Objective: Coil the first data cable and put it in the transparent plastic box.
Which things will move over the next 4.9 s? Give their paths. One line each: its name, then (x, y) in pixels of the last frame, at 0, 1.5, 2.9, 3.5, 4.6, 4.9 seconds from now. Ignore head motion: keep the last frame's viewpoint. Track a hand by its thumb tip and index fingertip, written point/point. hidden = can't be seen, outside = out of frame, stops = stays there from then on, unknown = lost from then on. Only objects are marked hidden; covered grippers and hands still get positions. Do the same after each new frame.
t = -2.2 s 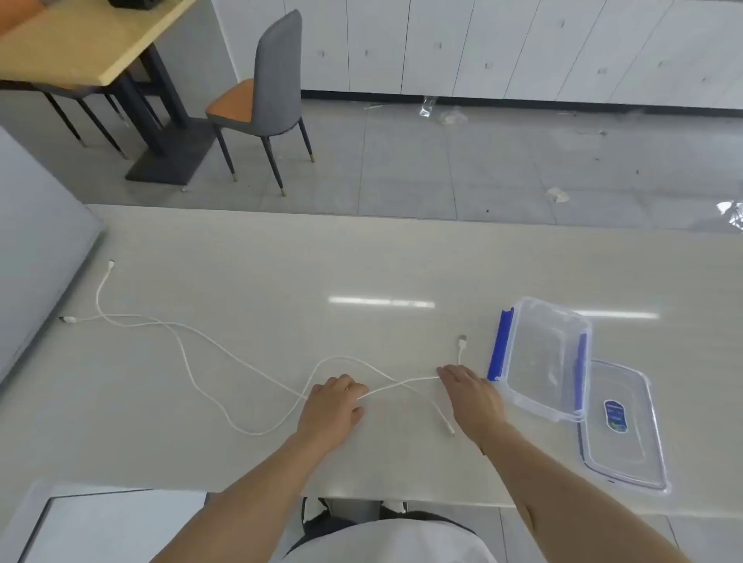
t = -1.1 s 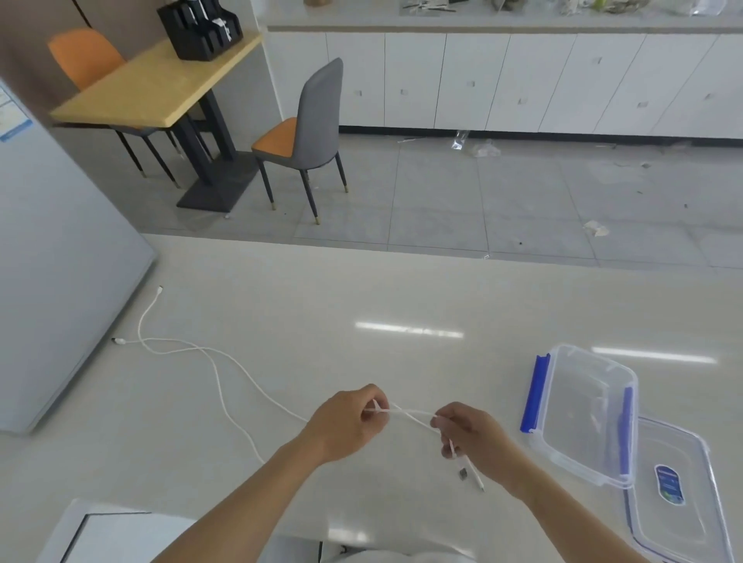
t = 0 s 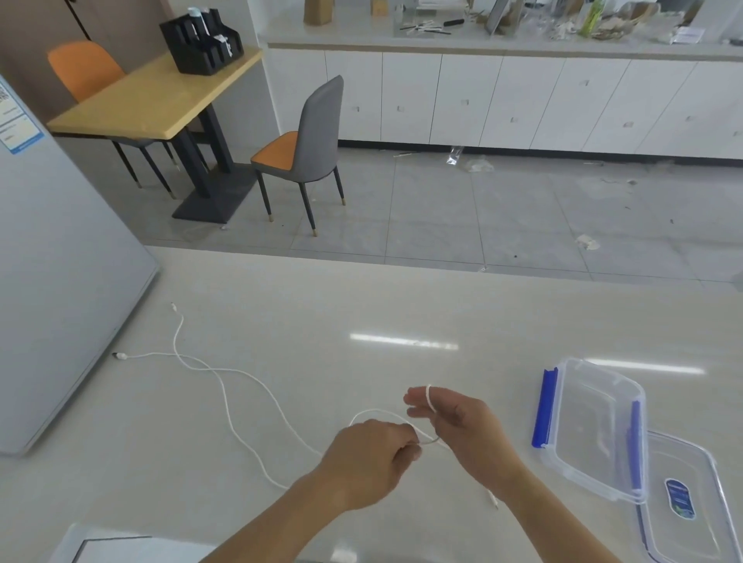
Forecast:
white data cable: (427, 440) (403, 429) (414, 433) (450, 365) (427, 395) (452, 359)
left hand: (414, 438)/(409, 449) (394, 417)/(384, 415) (400, 395)/(394, 401) (419, 401)/(424, 425) (396, 381)/(397, 405) (415, 403)/(421, 427)
right hand: (434, 410)/(411, 398) (416, 449)/(400, 450) (417, 447)/(396, 450) (438, 373)/(431, 342) (422, 408)/(395, 405) (436, 372)/(427, 339)

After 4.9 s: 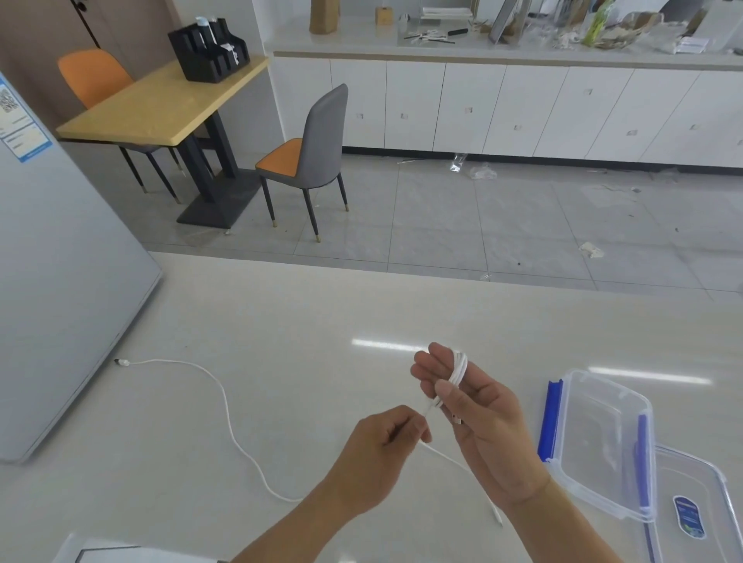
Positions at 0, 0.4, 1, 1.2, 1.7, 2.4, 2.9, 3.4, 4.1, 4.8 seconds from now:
white data cable: (456, 373) (447, 385) (425, 443) (413, 460) (420, 431) (424, 418) (415, 438) (414, 434) (413, 461) (420, 441)
left hand: (418, 417)/(424, 442) (420, 430)/(421, 448) (384, 406)/(382, 414) (393, 392)/(397, 398) (407, 403)/(434, 417) (413, 416)/(420, 428) (412, 447)/(414, 439) (418, 442)/(411, 432) (396, 431)/(399, 441) (403, 431)/(403, 427)
right hand: (440, 386)/(431, 352) (439, 412)/(422, 378) (422, 454)/(411, 471) (419, 452)/(415, 473) (427, 414)/(417, 432) (418, 418)/(413, 440) (419, 420)/(409, 429) (420, 420)/(407, 435) (417, 435)/(404, 450) (434, 424)/(419, 429)

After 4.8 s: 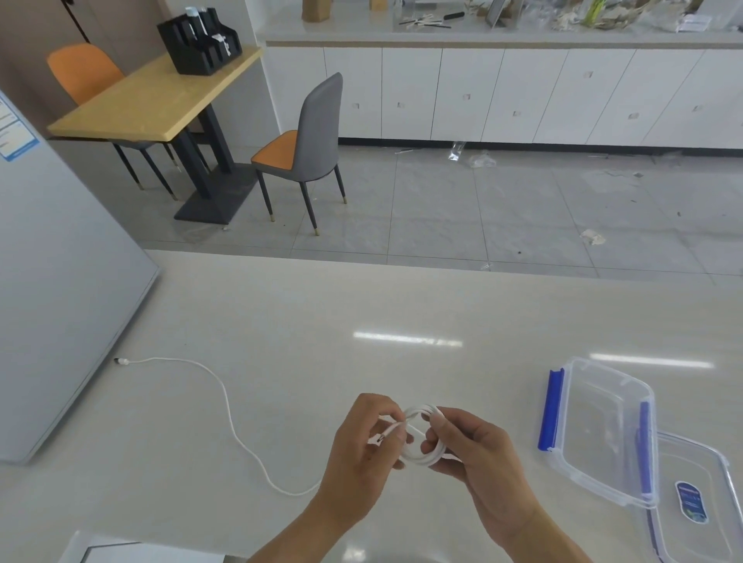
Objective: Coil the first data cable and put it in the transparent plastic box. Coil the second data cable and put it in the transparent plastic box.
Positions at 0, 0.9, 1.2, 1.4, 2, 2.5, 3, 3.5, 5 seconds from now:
white data cable: (420, 435) (485, 416) (483, 401) stops
white data cable: (272, 484) (272, 484) (272, 484) (272, 484) (272, 484) (272, 484) (288, 506) (306, 512) (362, 474)
left hand: (402, 425)/(403, 422) (469, 411)/(468, 407) (467, 397)/(469, 392) (466, 395)/(466, 393) (466, 396)/(463, 388) (440, 452)/(448, 438) (440, 447)/(443, 446) (450, 461)/(465, 458) (451, 438)/(461, 459)
right hand: (433, 418)/(419, 422) (499, 418)/(493, 413) (497, 400)/(490, 394) (494, 397)/(491, 391) (491, 398)/(497, 384) (480, 471)/(482, 452) (492, 488)/(487, 492) (469, 471)/(456, 466) (472, 424)/(450, 401)

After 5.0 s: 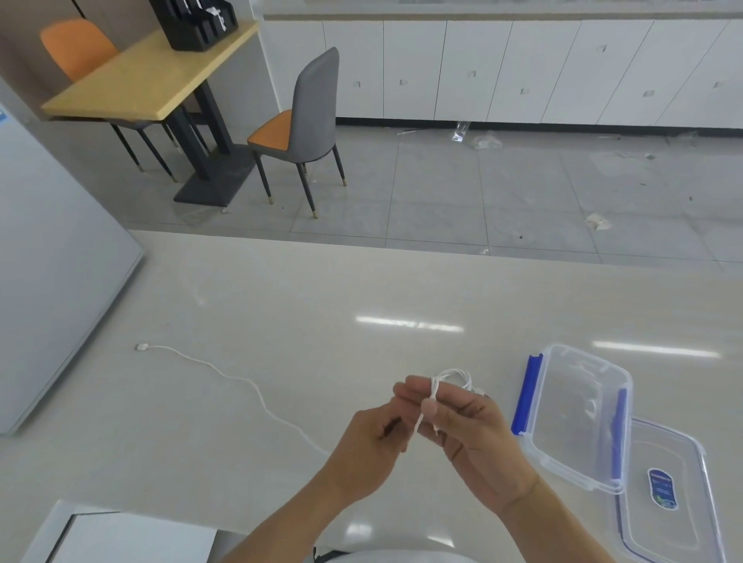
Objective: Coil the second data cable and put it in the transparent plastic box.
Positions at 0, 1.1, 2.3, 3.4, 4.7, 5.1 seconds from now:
white data cable: (325, 453) (419, 435) (419, 424) (450, 360) (442, 374) (441, 372)
left hand: (409, 419)/(416, 440) (409, 400)/(410, 406) (410, 406)/(394, 411) (422, 408)/(422, 431) (412, 380)/(416, 410) (423, 408)/(434, 441)
right hand: (424, 406)/(407, 383) (420, 450)/(399, 458) (423, 438)/(407, 437) (437, 377)/(427, 351) (429, 390)/(411, 365) (432, 412)/(421, 351)

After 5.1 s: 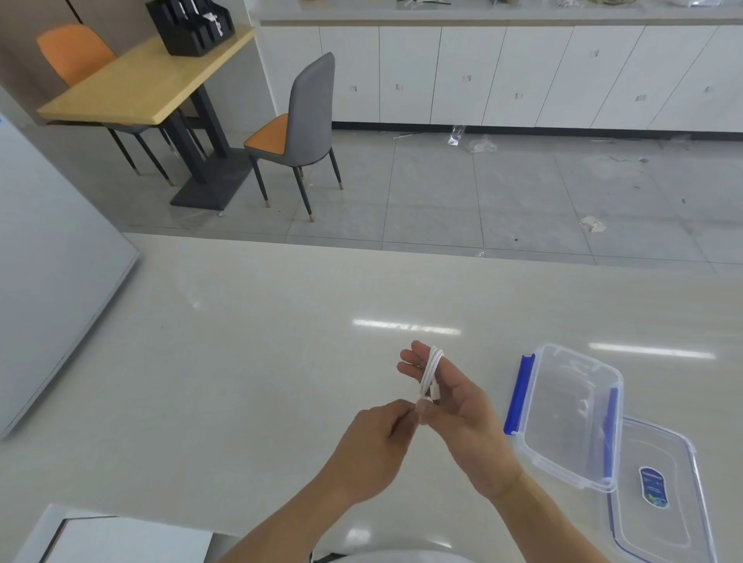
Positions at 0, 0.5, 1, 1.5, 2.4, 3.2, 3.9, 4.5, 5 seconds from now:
white data cable: (431, 370) (424, 403) (409, 431) (420, 418) (418, 408) (419, 420) (421, 429) (427, 422) (427, 416)
left hand: (414, 407)/(424, 440) (401, 412)/(397, 426) (383, 390)/(395, 388) (404, 387)/(414, 380) (408, 419)/(417, 389) (419, 427)/(416, 401) (425, 431)/(427, 399) (395, 402)/(403, 402) (393, 385)/(370, 378)
right hand: (423, 411)/(412, 351) (410, 423)/(409, 419) (417, 428)/(403, 451) (434, 397)/(416, 421) (431, 392)/(415, 415) (426, 405)/(432, 434) (424, 410)/(414, 431) (438, 401)/(435, 433) (439, 400)/(432, 429)

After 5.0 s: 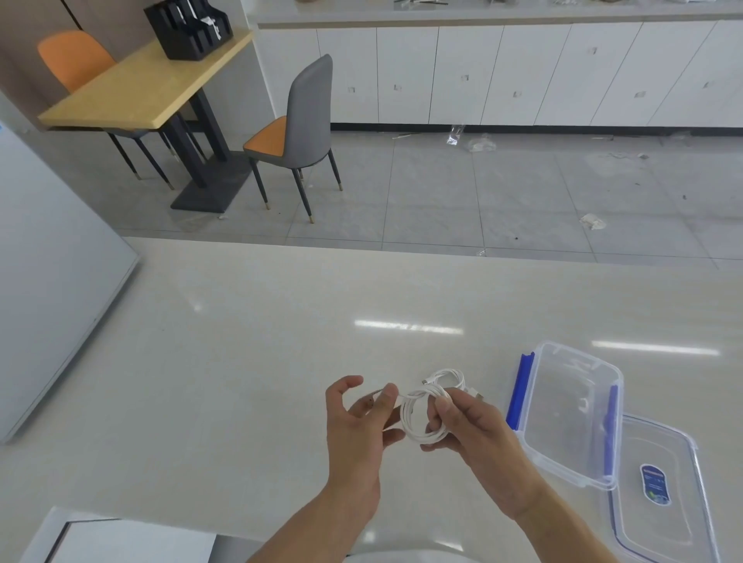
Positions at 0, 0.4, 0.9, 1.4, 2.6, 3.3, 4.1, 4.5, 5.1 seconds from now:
white data cable: (425, 416) (432, 414) (433, 429) (437, 436) (491, 431) (582, 391) (567, 377) (564, 372) (574, 377)
left hand: (391, 386)/(369, 379) (413, 398)/(417, 394) (420, 439)/(424, 420) (454, 468)/(438, 427) (478, 415)/(479, 408) (568, 394)/(559, 384) (556, 383)/(556, 383) (558, 381)/(556, 384) (562, 391)/(572, 370)
right hand: (437, 400)/(430, 428) (444, 402)/(428, 426) (444, 413)/(427, 431) (452, 425)/(441, 443) (506, 426)/(494, 427) (598, 401)/(586, 393) (597, 396)/(582, 395) (587, 387)/(577, 388) (605, 389)/(600, 390)

